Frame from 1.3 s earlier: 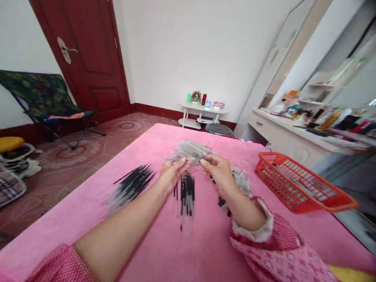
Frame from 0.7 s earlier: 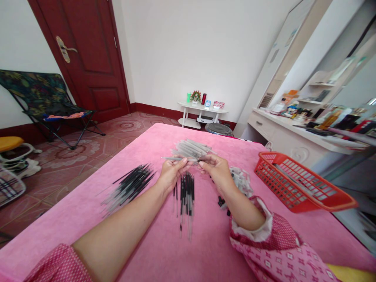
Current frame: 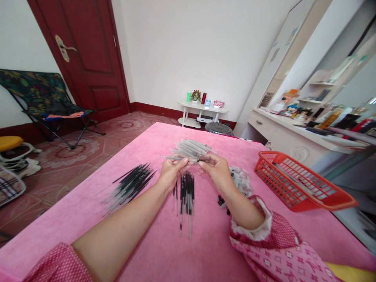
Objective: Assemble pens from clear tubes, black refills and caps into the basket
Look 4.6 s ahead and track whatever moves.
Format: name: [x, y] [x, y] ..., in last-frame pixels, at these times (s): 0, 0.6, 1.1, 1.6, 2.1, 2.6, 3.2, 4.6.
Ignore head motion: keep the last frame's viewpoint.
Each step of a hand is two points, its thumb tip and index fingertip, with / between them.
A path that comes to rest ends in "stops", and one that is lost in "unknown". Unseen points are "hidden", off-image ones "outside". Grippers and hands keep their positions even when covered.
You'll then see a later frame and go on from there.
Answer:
clear pen tube: [181, 160] [181, 159] [181, 159] [181, 159] [181, 159] [182, 159] [182, 159] [193, 160]
left hand: [188, 160]/[186, 158] [190, 162]/[186, 159] [190, 161]/[186, 159] [189, 160]/[185, 158] [189, 160]/[186, 159] [190, 162]/[186, 159] [189, 161]/[185, 159] [191, 161]/[194, 163]
right hand: [198, 163]/[200, 159] [199, 160]/[200, 165] [198, 160]/[200, 167] [197, 161]/[200, 167] [199, 159]/[200, 170] [199, 158]/[200, 171] [198, 159]/[200, 169] [218, 153]/[216, 150]

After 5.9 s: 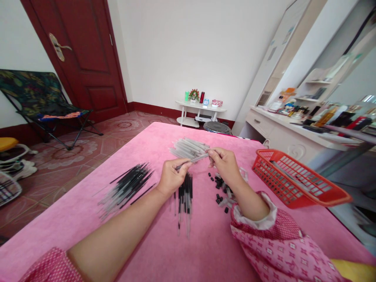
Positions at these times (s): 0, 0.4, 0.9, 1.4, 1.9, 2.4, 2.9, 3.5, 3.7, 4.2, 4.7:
clear pen tube: [193, 161] [194, 160] [213, 147] [297, 164] hidden hidden hidden hidden hidden hidden hidden
clear pen tube: hidden hidden hidden hidden hidden [186, 152] [184, 154] [164, 150] stops
black pen refill: hidden hidden hidden hidden hidden hidden [169, 199] [169, 199] [169, 199] [169, 198] [175, 189]
left hand: [191, 165]/[194, 163] [192, 165]/[195, 162] [170, 151]/[182, 151] [171, 151]/[182, 153] [165, 149]/[177, 152] [175, 153]/[178, 148] [181, 157]/[184, 154] [167, 148]/[169, 150] stops
right hand: [210, 151]/[208, 159] [208, 150]/[208, 158] [223, 145]/[221, 145] [315, 166]/[316, 165] [211, 163]/[205, 158] [197, 155]/[198, 158] [192, 160]/[188, 162] [169, 194]/[172, 198] [169, 195]/[172, 197] [169, 198]/[171, 200] [183, 176]/[176, 174]

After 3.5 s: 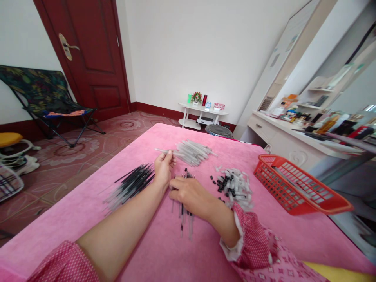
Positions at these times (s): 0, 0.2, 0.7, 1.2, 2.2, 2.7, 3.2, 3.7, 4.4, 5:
clear pen tube: [169, 152] [170, 153] [171, 153] [171, 153] [175, 156] [175, 156] [175, 155] [178, 155] [185, 157] [187, 158]
black pen refill: [173, 201] [173, 201] [173, 200] [180, 191] [197, 160] hidden hidden hidden hidden hidden
small black pen cap: [186, 169] [186, 169] [186, 169] [186, 169] [186, 169] [186, 168] [191, 165] [199, 160] [203, 156] [203, 158]
left hand: [172, 150]/[173, 152] [173, 151]/[173, 152] [172, 152]/[172, 153] [172, 152]/[172, 153] [177, 155]/[178, 153] [174, 155]/[175, 153] [175, 155]/[176, 153] [177, 157]/[178, 155] [183, 157]/[183, 157] [186, 158]/[185, 157]
right hand: [173, 195]/[176, 199] [172, 196]/[176, 198] [173, 199]/[174, 201] [188, 178]/[182, 176] [196, 163]/[193, 162] [189, 168]/[186, 168] [191, 167]/[192, 168] [201, 162]/[197, 156] [204, 158]/[204, 156] [203, 160]/[204, 157]

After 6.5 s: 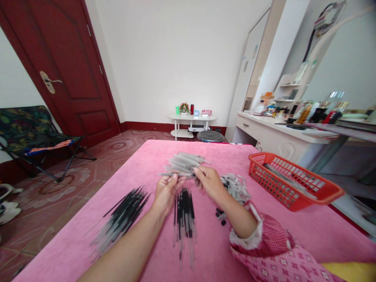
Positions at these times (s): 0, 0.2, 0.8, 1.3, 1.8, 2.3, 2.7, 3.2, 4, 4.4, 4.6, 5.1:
clear pen tube: [177, 174] [177, 175] [176, 175] [178, 176] [182, 176] [187, 176] [188, 178] [192, 180] [191, 174] [187, 169] [186, 171] [187, 177]
translucent pen cap: hidden hidden hidden [215, 177] [212, 177] [204, 164] [201, 169] [202, 174] hidden hidden hidden hidden
left hand: [178, 175]/[177, 174] [178, 175]/[177, 173] [177, 174]/[178, 172] [177, 173]/[183, 171] [182, 176]/[185, 176] [186, 178]/[189, 178] [187, 180]/[190, 186] [187, 189]/[191, 181] [178, 174]/[184, 175] [177, 173]/[179, 175] [179, 174]/[179, 174] [184, 177]/[181, 172]
right hand: [194, 170]/[196, 180] [191, 174]/[194, 178] [200, 167]/[201, 177] [217, 177]/[219, 178] [213, 180]/[211, 178] [206, 162]/[208, 161] [201, 169]/[200, 167] [201, 173]/[202, 175] [205, 162]/[208, 175] [207, 160]/[205, 163] [204, 165]/[203, 163] [196, 180]/[195, 181]

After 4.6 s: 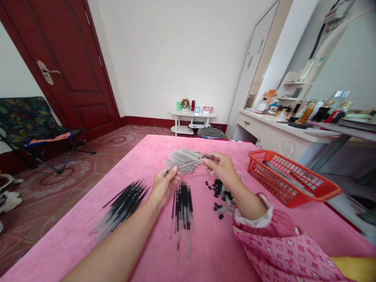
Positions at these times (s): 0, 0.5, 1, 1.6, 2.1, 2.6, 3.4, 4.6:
clear pen tube: [186, 165] [186, 171] [230, 143] [274, 166] [277, 168] hidden hidden hidden
clear pen tube: hidden hidden hidden hidden hidden hidden [181, 166] [163, 165]
black pen refill: hidden hidden hidden hidden hidden hidden [172, 211] [170, 221]
left hand: [179, 168]/[178, 168] [183, 171]/[180, 166] [176, 167]/[178, 161] [176, 167]/[181, 164] [177, 167]/[183, 168] [177, 166]/[184, 170] [163, 163]/[172, 165] [166, 163]/[170, 164]
right hand: [203, 160]/[203, 158] [195, 175]/[194, 175] [235, 152]/[234, 152] [278, 172]/[282, 170] [284, 172]/[288, 173] unknown

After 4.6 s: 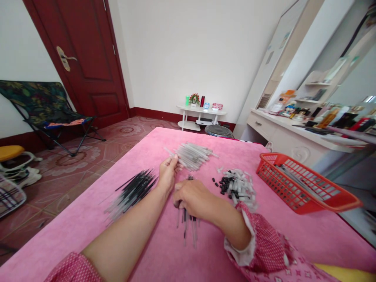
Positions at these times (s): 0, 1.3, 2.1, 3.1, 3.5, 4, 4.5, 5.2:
clear pen tube: [173, 157] [176, 159] [178, 161] [179, 161] [183, 162] stops
black pen refill: [179, 211] [210, 152] [206, 155] hidden hidden hidden hidden hidden
small black pen cap: hidden hidden hidden [211, 171] [203, 163] [202, 164] [201, 164] hidden
left hand: [178, 156]/[180, 158] [179, 158]/[178, 157] [182, 160]/[181, 159] [183, 161]/[183, 161] [187, 163]/[187, 162] [189, 164]/[188, 162] stops
right hand: [182, 203]/[177, 207] [216, 152]/[216, 150] [212, 155]/[211, 154] [213, 174]/[209, 172] [204, 164]/[202, 162] [203, 167]/[202, 163] [202, 168]/[201, 164] [201, 165]/[203, 170]

